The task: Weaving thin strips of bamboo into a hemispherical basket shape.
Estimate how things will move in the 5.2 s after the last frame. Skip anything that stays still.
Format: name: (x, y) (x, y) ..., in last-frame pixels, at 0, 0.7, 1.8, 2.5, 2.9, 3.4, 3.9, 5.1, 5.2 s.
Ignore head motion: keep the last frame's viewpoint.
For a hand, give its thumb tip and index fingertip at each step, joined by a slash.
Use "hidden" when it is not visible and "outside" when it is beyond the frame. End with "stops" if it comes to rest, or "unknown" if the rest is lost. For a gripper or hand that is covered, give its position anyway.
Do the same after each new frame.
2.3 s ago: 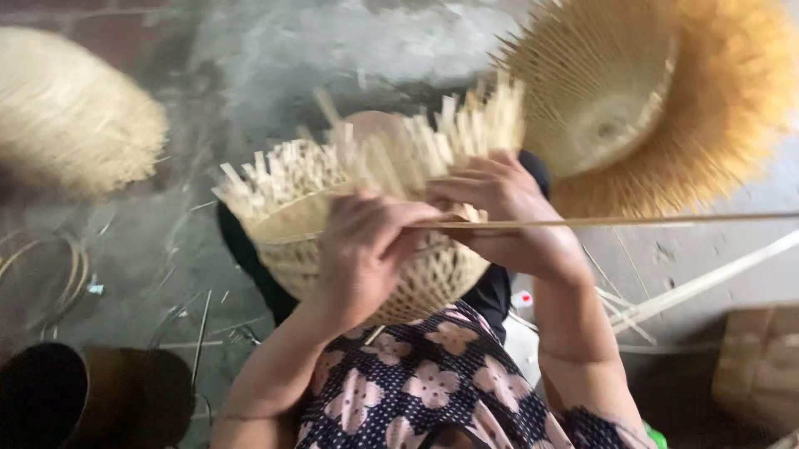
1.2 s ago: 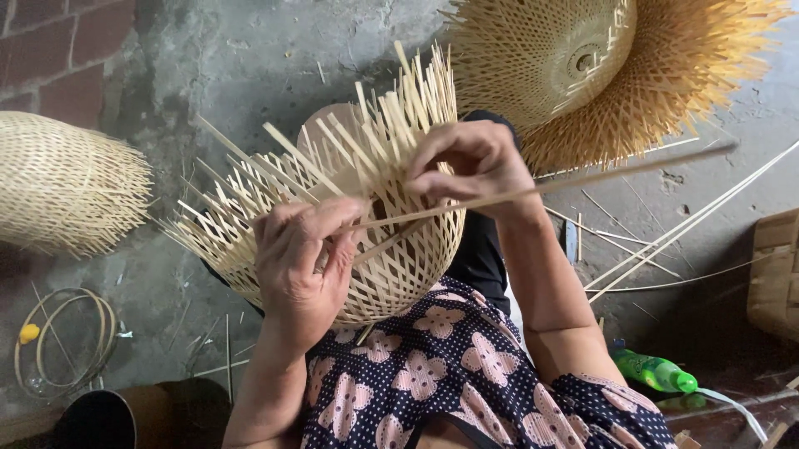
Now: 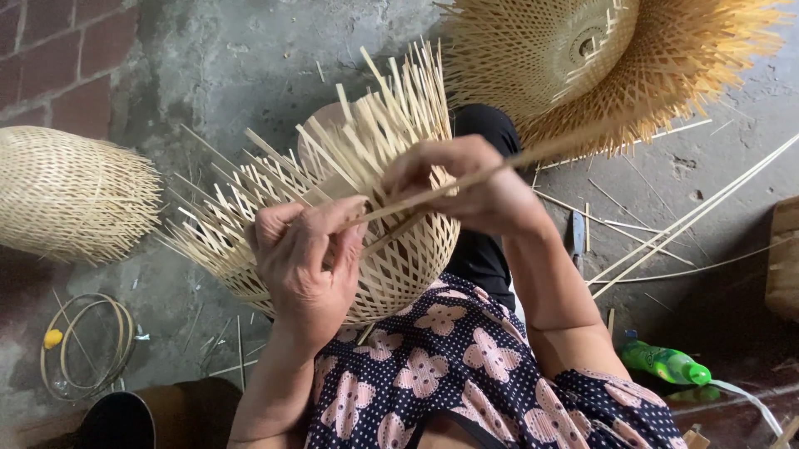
long flat bamboo strip: (506, 165) (495, 160) (504, 167) (506, 169) (508, 172) (504, 166) (490, 146) (492, 168) (493, 167)
left hand: (371, 221)/(354, 207) (365, 223)/(340, 205) (368, 222)/(341, 205) (367, 226)/(340, 208) (364, 226)/(339, 208) (365, 225)/(340, 208) (369, 212)/(350, 187) (381, 209)/(352, 175) (383, 209)/(354, 168)
right hand: (403, 204)/(394, 185) (446, 277)/(422, 226) (380, 225)/(372, 176) (385, 216)/(370, 181) (386, 218)/(382, 195) (378, 216)/(385, 200) (391, 216)/(384, 202) (404, 204)/(405, 192) (393, 201)/(392, 184)

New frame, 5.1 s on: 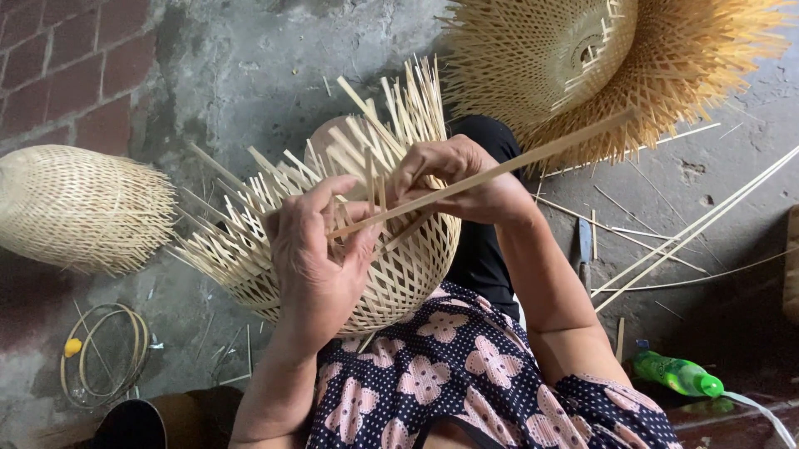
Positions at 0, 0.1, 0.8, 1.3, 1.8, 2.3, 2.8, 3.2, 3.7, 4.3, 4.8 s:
long flat bamboo strip: (487, 175) (488, 173) (471, 168) (454, 162) stops
left hand: (378, 217)/(348, 185) (380, 217)/(349, 179) (386, 223)/(328, 170) (199, 259)/(214, 244) (255, 236)/(274, 238) (256, 245)/(251, 231) (215, 255)/(223, 233) (216, 256)/(228, 234) (212, 264)/(213, 244) (229, 264)/(238, 245) (237, 263)/(236, 244)
right hand: (400, 212)/(400, 200) (389, 210)/(387, 193) (466, 131)/(460, 120) (479, 131)/(471, 104) (477, 128)/(475, 110) (480, 131)/(481, 110) (481, 139)/(476, 118) (478, 147)/(476, 121) (472, 150)/(472, 116) (469, 133)/(471, 113) (464, 134)/(463, 116)

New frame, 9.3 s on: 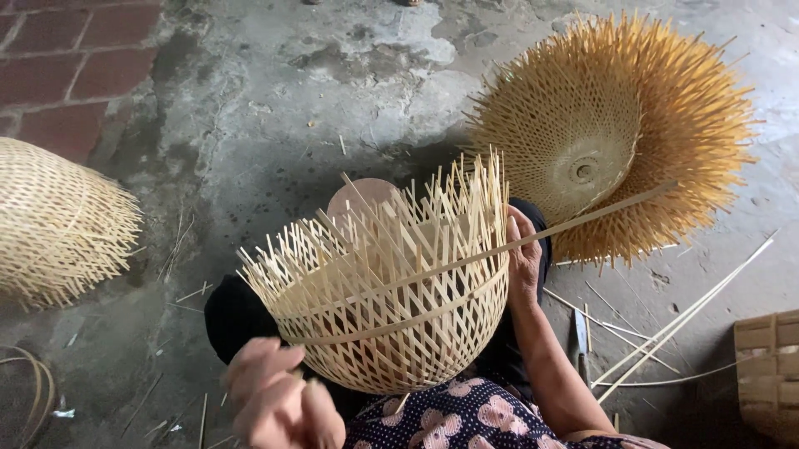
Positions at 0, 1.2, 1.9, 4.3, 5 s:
right hand: (513, 223)/(505, 209) (516, 222)/(520, 205) (504, 233)/(516, 215) (528, 382)/(492, 320) (544, 354)/(520, 313)

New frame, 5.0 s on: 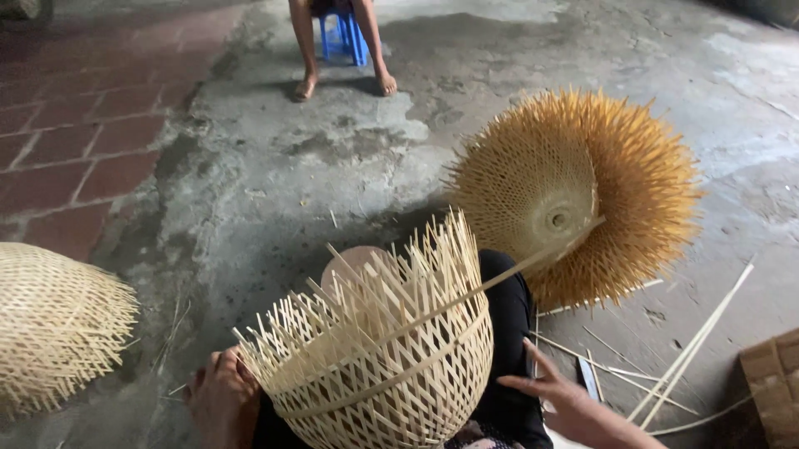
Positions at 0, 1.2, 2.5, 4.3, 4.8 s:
right hand: (543, 402)/(512, 362) (483, 232)/(479, 221) (481, 234)/(476, 225) (493, 236)/(492, 223) (490, 250)/(493, 241)

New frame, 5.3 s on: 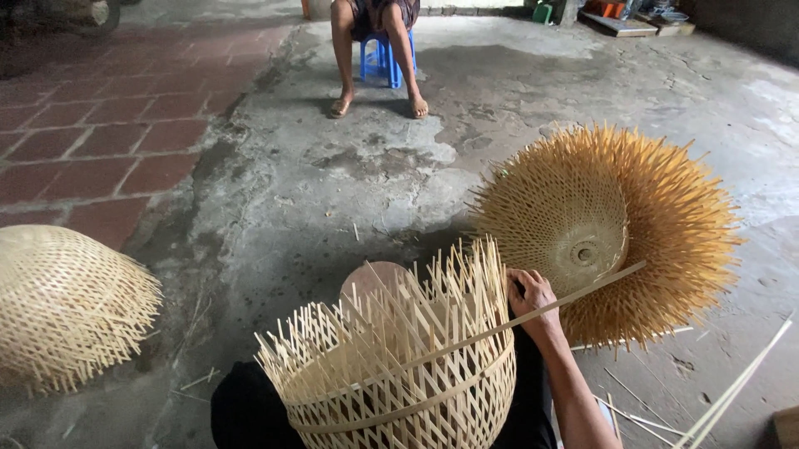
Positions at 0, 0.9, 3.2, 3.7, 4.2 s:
left hand: (231, 428)/(230, 417) (238, 403)/(232, 397) unknown

